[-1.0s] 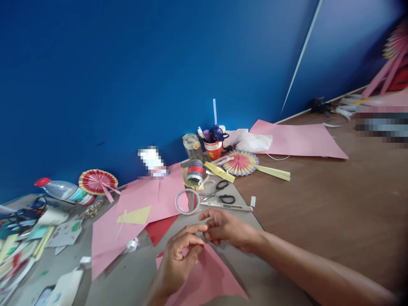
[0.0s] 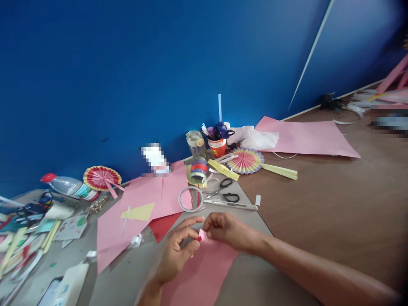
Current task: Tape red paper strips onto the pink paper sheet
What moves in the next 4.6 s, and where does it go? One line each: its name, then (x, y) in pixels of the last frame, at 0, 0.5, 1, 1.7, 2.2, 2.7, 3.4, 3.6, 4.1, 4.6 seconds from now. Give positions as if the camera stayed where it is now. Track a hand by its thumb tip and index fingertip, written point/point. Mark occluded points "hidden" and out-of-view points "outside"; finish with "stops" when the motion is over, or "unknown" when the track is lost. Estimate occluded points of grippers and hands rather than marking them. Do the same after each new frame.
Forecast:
pink paper sheet with red edge: (201, 272) (204, 266) (202, 270) (201, 272) (199, 274) (196, 269) (194, 270) (190, 268) stops
black-handled scissors: (221, 192) (221, 192) (219, 192) (235, 193) (230, 197) (222, 205) (208, 232) (199, 229) stops
left hand: (200, 240)/(198, 247) (199, 234)/(201, 240) (198, 236)/(201, 242) (199, 236)/(203, 243) (195, 235)/(198, 241) (190, 228)/(192, 233) (189, 226)/(192, 229) (183, 223)/(186, 224) (178, 224)/(185, 224) (179, 223)/(185, 219)
right hand: (208, 237)/(207, 233) (216, 218)/(211, 219) (230, 195)/(222, 190) (252, 194)/(237, 190) unknown

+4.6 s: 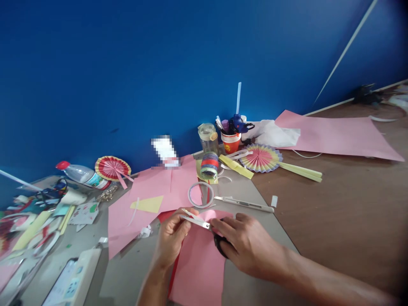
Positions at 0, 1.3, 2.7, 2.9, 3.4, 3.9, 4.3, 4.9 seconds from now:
pink paper sheet with red edge: (199, 262) (199, 264) (189, 262) stops
black-handled scissors: (210, 228) (239, 195) (236, 192) stops
thin white tape roll: (201, 195) (201, 195) (198, 195) (195, 190) (175, 181) (174, 180) (183, 186) (187, 185)
narrow red paper strip: hidden hidden hidden hidden (178, 215) (178, 209) (177, 209) (195, 215)
left hand: (190, 219)/(196, 215) (193, 223)/(196, 224) (196, 220)/(202, 217) (192, 219)/(199, 215) (184, 211)/(185, 204) (186, 213)/(187, 215) (183, 211)/(184, 211) (184, 211)/(186, 210)
right hand: (222, 236)/(213, 232) (248, 202)/(243, 195) (207, 205)/(207, 207) (204, 197)/(204, 198) (181, 187)/(180, 191) (177, 186)/(176, 190) (183, 185)/(181, 186) (201, 218)/(207, 225)

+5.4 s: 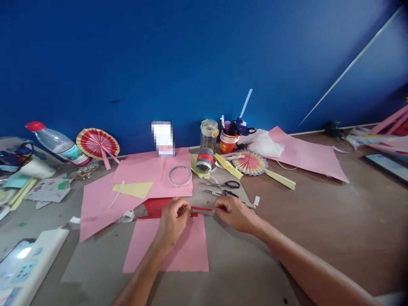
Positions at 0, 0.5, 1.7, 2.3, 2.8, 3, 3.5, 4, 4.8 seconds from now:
narrow red paper strip: (202, 209) (206, 216) (207, 209) (212, 214) (206, 220) (205, 217) (198, 214) stops
left hand: (189, 207)/(190, 212) (190, 214)/(192, 218) (191, 209)/(192, 213) (200, 214)/(201, 218) (203, 219)/(204, 223) (197, 213)/(198, 218) (186, 208)/(190, 211) (190, 215)/(197, 216) (189, 216)/(202, 216)
right hand: (217, 211)/(220, 218) (222, 215)/(226, 222) (222, 209)/(227, 216) (214, 214)/(207, 201) (211, 214)/(211, 221) (213, 214)/(214, 222) (210, 212)/(211, 220) (209, 211)/(209, 218) (208, 211)/(209, 216)

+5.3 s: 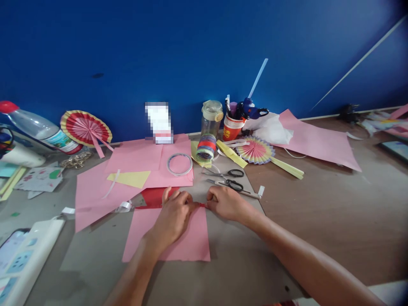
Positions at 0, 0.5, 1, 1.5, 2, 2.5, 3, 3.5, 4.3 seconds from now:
black-handled scissors: (228, 178) (228, 178) (228, 178) (228, 178) (228, 178) (228, 178) (228, 178) (225, 179) (211, 193)
narrow red paper strip: (200, 204) (201, 204) (201, 205) (202, 205) (208, 184) (195, 201) (195, 206) (195, 207) (192, 209)
left hand: (188, 207)/(202, 207) (190, 207)/(198, 211) (189, 207)/(198, 212) (191, 207)/(200, 207) (190, 196)/(192, 193) (188, 193)/(192, 191) (191, 192)/(190, 193) (191, 192)/(192, 193) (188, 191)/(190, 195)
right hand: (208, 203)/(209, 203) (212, 200)/(214, 204) (213, 201)/(213, 204) (212, 200)/(213, 204) (215, 190)/(213, 192) (204, 205)/(201, 206) (217, 188)/(212, 185) (233, 179)/(226, 173) (219, 198)/(209, 186)

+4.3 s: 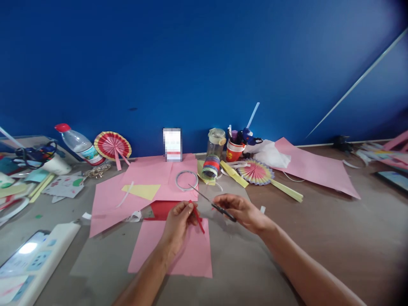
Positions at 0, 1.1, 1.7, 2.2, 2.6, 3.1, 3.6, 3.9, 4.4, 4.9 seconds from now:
black-handled scissors: (215, 207) (206, 218) (206, 217) (205, 217) (222, 193) (225, 209) (222, 203) (222, 211) (208, 222) (206, 222)
narrow red paper strip: (198, 220) (197, 215) (198, 215) (198, 215) (199, 218) (191, 203) (185, 204) (197, 198) stops
left hand: (195, 203)/(196, 208) (195, 205)/(197, 213) (197, 205)/(199, 215) (196, 204)/(200, 212) (194, 203)/(196, 205) (187, 198)/(185, 198) (184, 198)/(181, 198) (186, 199)/(183, 199) (190, 201)/(187, 202) (193, 204)/(189, 204)
right hand: (223, 211)/(214, 201) (213, 229)/(202, 212) (212, 226)/(203, 211) (212, 227)/(203, 215) (226, 206)/(221, 194) (227, 213)/(213, 210) (223, 211)/(217, 201) (218, 217)/(213, 210) (206, 234)/(201, 225) (203, 232)/(200, 229)

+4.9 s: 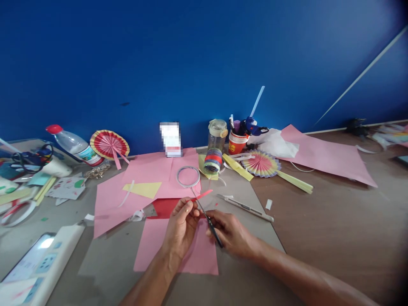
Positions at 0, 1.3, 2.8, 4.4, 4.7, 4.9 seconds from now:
black-handled scissors: (208, 220) (242, 192) stops
thin white tape roll: (188, 176) (188, 176) (188, 176) (186, 177) (180, 173) (193, 173)
narrow red paper strip: (197, 198) (207, 209) (212, 216) (210, 221) (205, 217) (198, 211)
left hand: (194, 202)/(191, 203) (206, 208)/(206, 212) (210, 213)/(206, 217) (211, 222)/(207, 215) (206, 217)/(202, 212) (200, 207)/(195, 206)
right hand: (207, 231)/(203, 227) (214, 212)/(211, 210) (243, 174)/(239, 172) (197, 186)/(191, 185) (190, 180)/(187, 182) (199, 169)/(197, 181)

